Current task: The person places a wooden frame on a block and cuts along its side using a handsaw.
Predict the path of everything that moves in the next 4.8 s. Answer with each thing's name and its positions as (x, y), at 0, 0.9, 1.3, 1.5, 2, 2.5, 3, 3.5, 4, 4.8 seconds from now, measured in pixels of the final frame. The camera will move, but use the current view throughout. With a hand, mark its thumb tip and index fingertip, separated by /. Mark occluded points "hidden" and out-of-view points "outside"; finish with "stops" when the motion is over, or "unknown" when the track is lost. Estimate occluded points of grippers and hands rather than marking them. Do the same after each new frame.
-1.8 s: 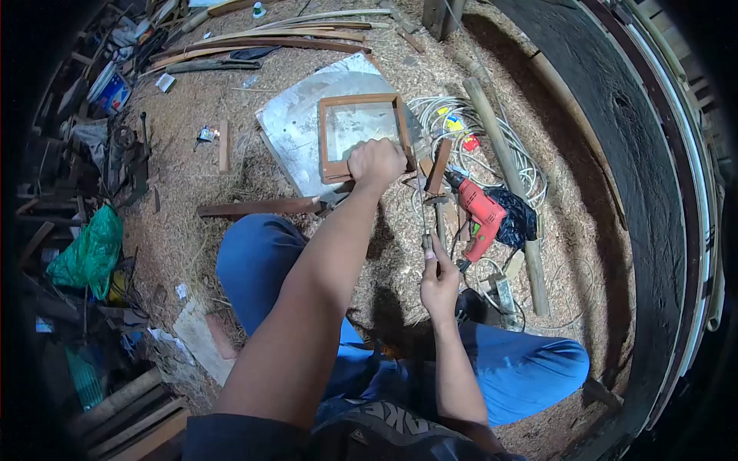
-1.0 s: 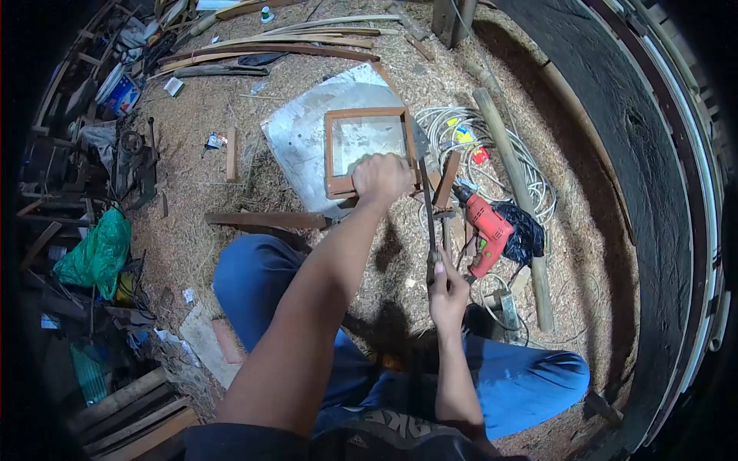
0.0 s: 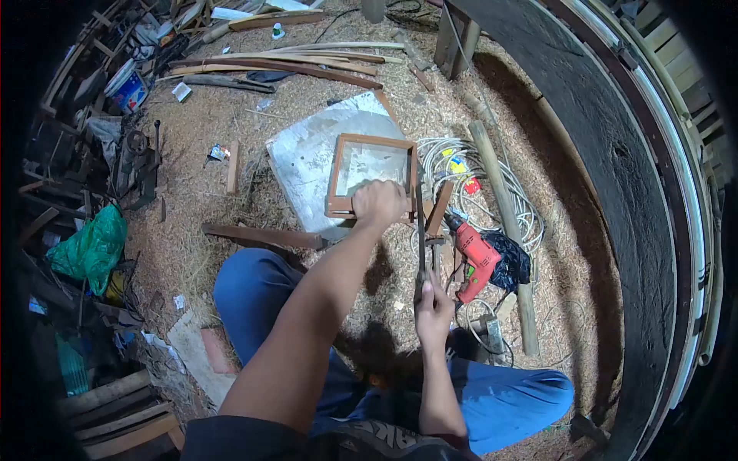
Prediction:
square wooden frame: (372, 176) (376, 180) (368, 194) (342, 196) (339, 197) (344, 187) stops
handsaw: (421, 244) (423, 236) (418, 252) (398, 245) (396, 254) (394, 263) (395, 258) stops
left hand: (398, 183)/(390, 193) (394, 216)/(384, 192) (363, 233)/(367, 203) (345, 237)/(349, 210) (369, 236)/(375, 216) (377, 220)/(380, 207) (383, 205)/(377, 202) (373, 190)/(362, 200) stops
right hand: (427, 277)/(427, 266) (424, 276)/(438, 253) (417, 292)/(425, 266) (405, 293)/(411, 267) (400, 301)/(408, 276) (392, 297)/(402, 274) (397, 289)/(404, 268) (398, 289)/(404, 268) (397, 289)/(403, 269) (403, 297)/(409, 277)

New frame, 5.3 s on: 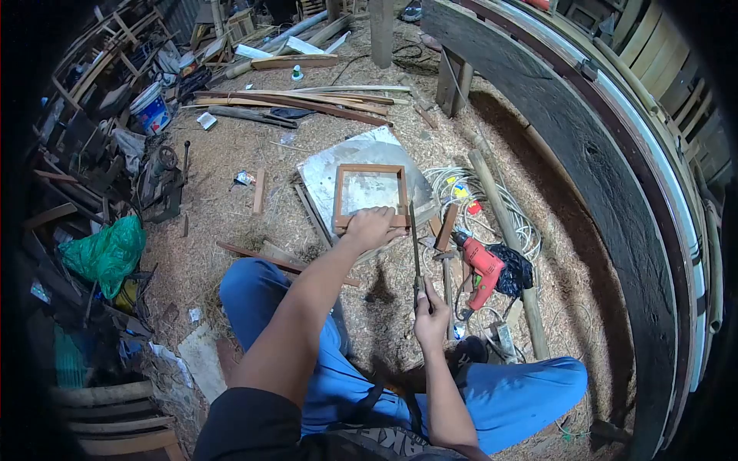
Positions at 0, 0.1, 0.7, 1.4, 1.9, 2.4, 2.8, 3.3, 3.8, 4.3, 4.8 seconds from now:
left hand: (403, 230)/(386, 213) (403, 229)/(387, 213) (399, 204)/(391, 212) (396, 199)/(390, 214) stops
right hand: (421, 293)/(424, 278) (422, 293)/(425, 277) (420, 294)/(423, 275) (422, 281)/(426, 267) (420, 291)/(424, 280) (422, 279)/(426, 264) (421, 278)/(426, 263) (422, 293)/(426, 278) (422, 279)/(426, 266) (424, 291)/(426, 278) (424, 286)/(426, 275)

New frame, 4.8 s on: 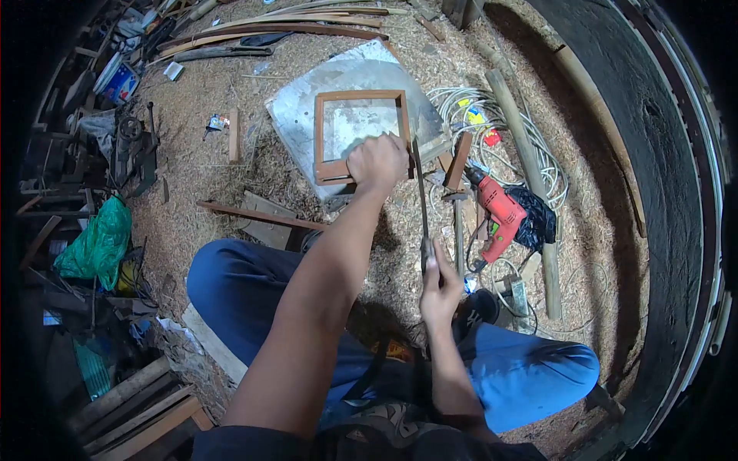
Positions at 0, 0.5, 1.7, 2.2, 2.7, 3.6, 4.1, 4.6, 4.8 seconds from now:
handsaw: (423, 212) (420, 186) (421, 196) (424, 213) (422, 186) (425, 213) (420, 192) (449, 188) (436, 206)
right hand: (431, 254)/(434, 236) (431, 235)/(435, 216) (431, 245)/(432, 229) (434, 253)/(436, 236) (434, 233)/(435, 219) (435, 253)/(437, 235) (429, 239)/(432, 222) (449, 236)/(452, 220) (441, 253)/(446, 235)

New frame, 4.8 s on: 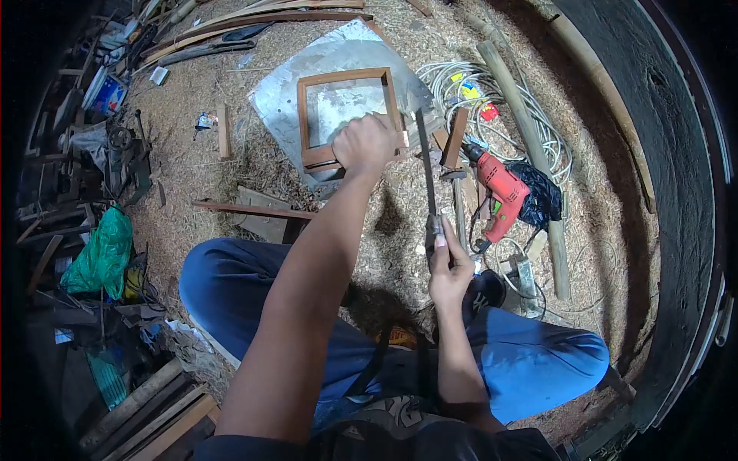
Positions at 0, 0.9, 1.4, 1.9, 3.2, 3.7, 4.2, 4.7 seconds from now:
handsaw: (430, 188) (415, 191) (415, 184) (408, 196) (415, 186) (411, 156) (417, 190) (412, 165)
right hand: (439, 237)/(444, 218) (427, 235)/(432, 213) (426, 224)/(429, 206) (417, 243)/(420, 225) (429, 223)/(432, 204) (427, 205)/(429, 189) (429, 229)/(432, 210) (426, 212)/(429, 194)

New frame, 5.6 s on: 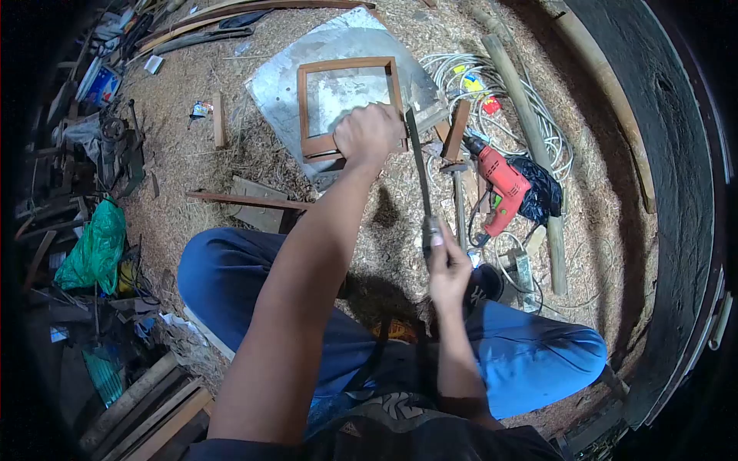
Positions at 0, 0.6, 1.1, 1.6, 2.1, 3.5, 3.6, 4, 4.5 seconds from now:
handsaw: (423, 188) (425, 194) (419, 183) (419, 168) (421, 193) (421, 196) (417, 170) (415, 158) (420, 179)
right hand: (434, 235)/(438, 217) (438, 242)/(440, 226) (431, 225)/(434, 208) (432, 217)/(433, 202) (432, 235)/(436, 217) (430, 238)/(433, 220) (429, 217)/(433, 197) (429, 214)/(432, 198) (431, 227)/(434, 210)

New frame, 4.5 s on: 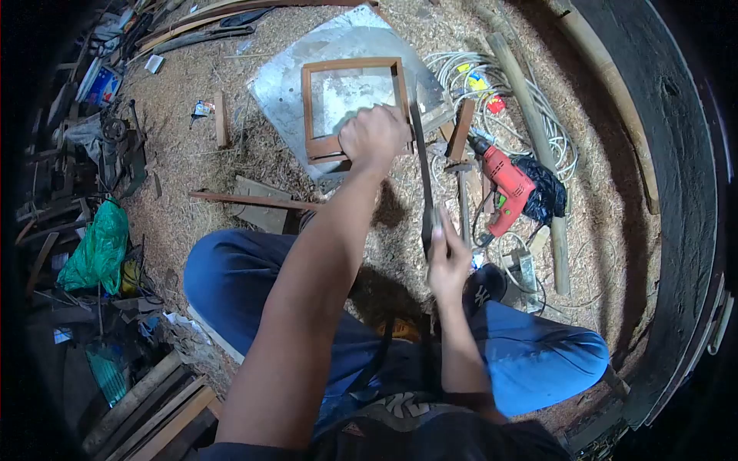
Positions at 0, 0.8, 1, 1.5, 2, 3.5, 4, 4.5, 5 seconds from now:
handsaw: (426, 181) (427, 199) (421, 162) (426, 201) (422, 175) (422, 165) (426, 186) (427, 183) (422, 164)
right hand: (436, 230)/(439, 212) (437, 238)/(441, 219) (434, 214)/(437, 195) (433, 241)/(436, 223) (432, 225)/(436, 207) (440, 219)/(440, 204) (438, 232)/(435, 215) (439, 226)/(436, 211) (437, 212)/(435, 197)

